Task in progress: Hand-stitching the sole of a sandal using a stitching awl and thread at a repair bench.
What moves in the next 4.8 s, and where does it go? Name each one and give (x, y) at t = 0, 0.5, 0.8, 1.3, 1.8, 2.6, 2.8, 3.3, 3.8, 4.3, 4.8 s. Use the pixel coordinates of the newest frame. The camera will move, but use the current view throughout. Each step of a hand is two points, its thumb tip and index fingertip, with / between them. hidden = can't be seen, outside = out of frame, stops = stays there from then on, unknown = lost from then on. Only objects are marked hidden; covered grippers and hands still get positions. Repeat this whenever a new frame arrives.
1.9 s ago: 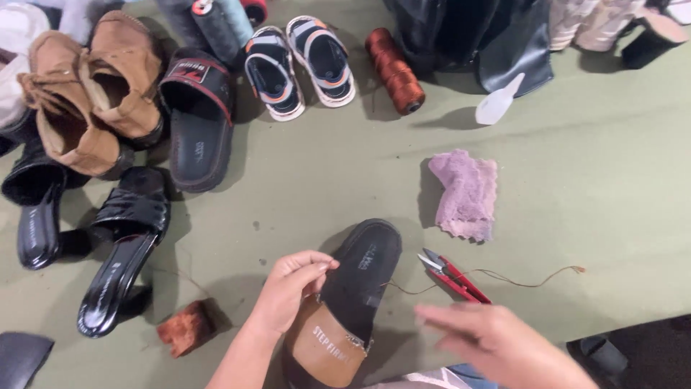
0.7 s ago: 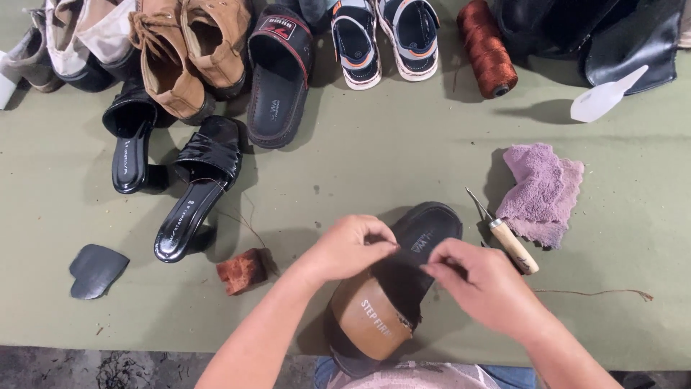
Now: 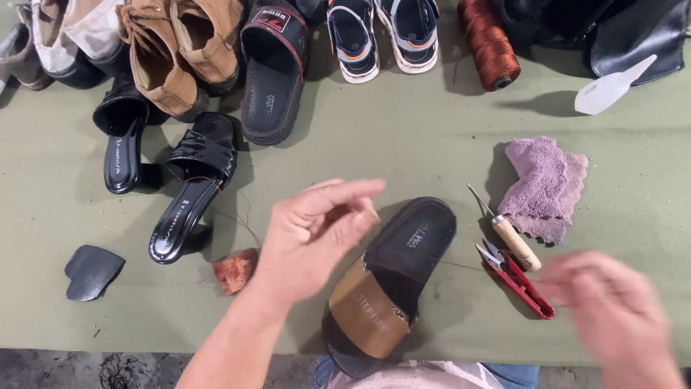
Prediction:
red thread snips: (516, 280) (516, 280) (516, 280) (516, 280) (516, 280) (516, 280) (516, 280) (516, 280) (504, 271) (507, 275) (441, 297)
length of brown thread: (453, 265) (377, 228) (373, 215) (360, 209) (353, 215) (344, 217) (335, 217) (341, 225) (314, 231) (356, 238) (374, 249)
left hand: (370, 220)/(379, 189) (376, 227)/(377, 239) (370, 207)/(371, 223) (348, 182)/(352, 194) (341, 171)/(342, 182) (314, 173)/(319, 180) (299, 175)/(298, 182) (324, 189)/(327, 200) (368, 233)/(380, 220) (356, 237)/(348, 252) (361, 236)/(373, 246)
right hand: (578, 281)/(559, 274) (423, 263)/(423, 240) (406, 259)/(403, 237) (405, 259)/(405, 240) (405, 257)/(404, 240) (400, 258)/(401, 239) (400, 257)/(401, 239) (415, 264)/(416, 246) (500, 288)/(507, 263) (507, 294)/(511, 254) (443, 303)/(441, 272)

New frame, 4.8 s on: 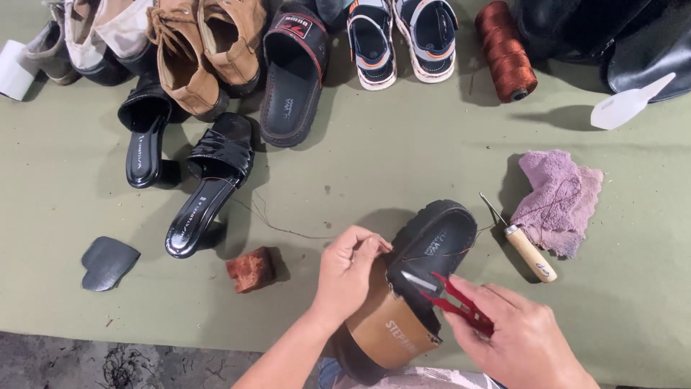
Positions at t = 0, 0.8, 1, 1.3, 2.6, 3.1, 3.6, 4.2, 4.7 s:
black slide sandal with tan strap: (404, 292) (417, 298) (416, 295) (415, 297) (411, 296) (406, 291) (387, 279) (388, 281) (392, 282)
red thread snips: (453, 301) (446, 280) (446, 279) (440, 279) (448, 277) (480, 296) (524, 264) stops
length of brown thread: (387, 252) (408, 259) (406, 257) (407, 259) (403, 259) (334, 235) (287, 190) (318, 207) (364, 229)
left hand: (374, 238)/(385, 249) (395, 248)/(404, 261) (391, 248)/(401, 259) (393, 250)/(402, 261) (391, 250)/(399, 260) (366, 234)/(377, 241) (239, 159)/(247, 153) (370, 235)/(372, 236) (369, 232)/(370, 236)
right hand: (453, 308)/(453, 278) (453, 299)/(482, 299) (454, 298)/(484, 303) (446, 294)/(475, 305) (453, 285)/(472, 292) (484, 314)/(463, 288) (538, 273)/(533, 260) (402, 275)/(393, 262) (398, 243)/(402, 238)

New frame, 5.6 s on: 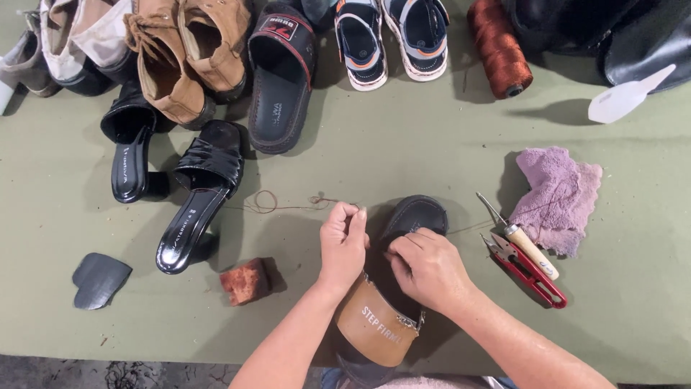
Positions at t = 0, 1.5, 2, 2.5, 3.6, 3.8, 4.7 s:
wooden-handled stitching awl: (524, 244) (524, 244) (524, 244) (522, 245) (486, 259) (438, 283) (431, 281)
length of brown thread: (356, 210) (315, 259) (297, 256) stops
left hand: (361, 212)/(366, 221) outside (358, 253)/(362, 254) (377, 237)/(378, 240) (370, 245)/(373, 247) (372, 249)/(375, 245) (368, 251)/(375, 250)

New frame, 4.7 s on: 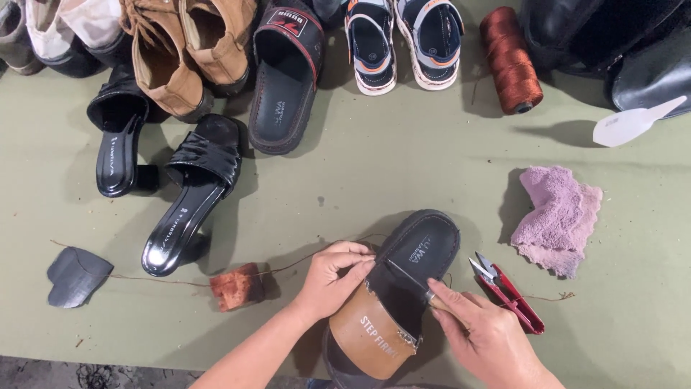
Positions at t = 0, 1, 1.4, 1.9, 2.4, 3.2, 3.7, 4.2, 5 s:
black slide sandal with tan strap: (390, 296) (392, 297) (390, 290) (398, 311) (398, 307) (398, 307) (401, 308) (400, 308) (392, 304)
wooden-handled stitching awl: (441, 303) (424, 283) (411, 276) (430, 303) (432, 303) (433, 301) (435, 303) (436, 307) (475, 317)
length of brown thread: (297, 261) (297, 261) (297, 261) (297, 261) (380, 249) (369, 251) (387, 255) (385, 259) (397, 262)
left hand: (371, 263)/(378, 262) (387, 283)/(377, 253) (384, 280)/(370, 252) (381, 295)/(379, 276) (383, 251)/(382, 255) (363, 256)/(366, 255) (401, 275)/(394, 244) (390, 269)/(390, 257) (365, 261)/(364, 248)
right hand: (442, 312)/(433, 281) (426, 302)/(415, 275) (428, 306)/(400, 266) (427, 312)/(426, 285) (429, 313)/(427, 291) (432, 311)/(422, 286) (434, 310)/(420, 288) (440, 307)/(422, 287) (478, 336)/(473, 295)

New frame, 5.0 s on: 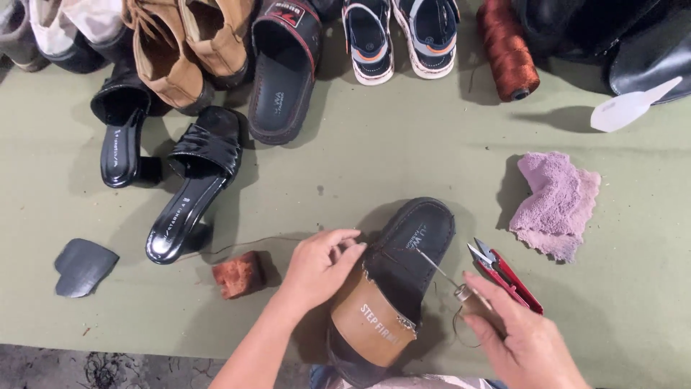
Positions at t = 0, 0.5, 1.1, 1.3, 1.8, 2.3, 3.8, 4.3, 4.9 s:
wooden-handled stitching awl: (471, 300) (469, 289) (466, 292) (469, 289) (466, 291) (462, 283) (445, 291) (480, 280) (508, 229)
length of brown thread: (394, 249) (407, 245) (405, 244) (408, 244) (411, 244) (408, 238) (399, 248) (389, 246) (401, 252)
left hand: (362, 247)/(361, 235) (405, 250)/(398, 245) (400, 246)/(402, 247) (399, 246)/(397, 253) (405, 244)/(405, 248) (398, 240)/(392, 256) (397, 254)/(386, 259) (373, 244)/(397, 247) (395, 257)/(408, 251)
right hand: (475, 319)/(469, 280) (475, 307)/(468, 274) (470, 311)/(466, 278) (472, 309)/(469, 277) (470, 308)/(467, 276) (465, 299)/(467, 268) (454, 302)/(437, 280) (485, 296)/(476, 268) (404, 265)/(411, 259)

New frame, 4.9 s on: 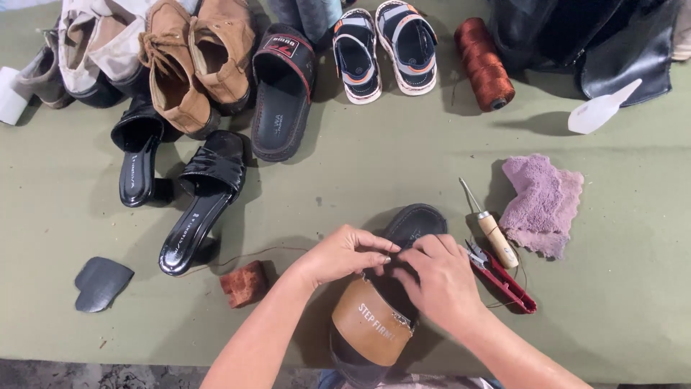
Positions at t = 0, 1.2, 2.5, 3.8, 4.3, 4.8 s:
length of brown thread: (394, 256) (397, 249) (410, 258) (369, 248) (367, 241) (363, 256)
left hand: (387, 259)/(400, 253) (387, 252)/(394, 238) (341, 235)/(344, 234) (371, 245)/(372, 252) (362, 236)/(360, 243) (362, 254)/(348, 268)
right hand: (398, 269)/(404, 262) (411, 256)/(411, 266) (662, 275)/(661, 266) (397, 277)/(400, 245) (397, 276)/(399, 245) (398, 286)/(402, 247)

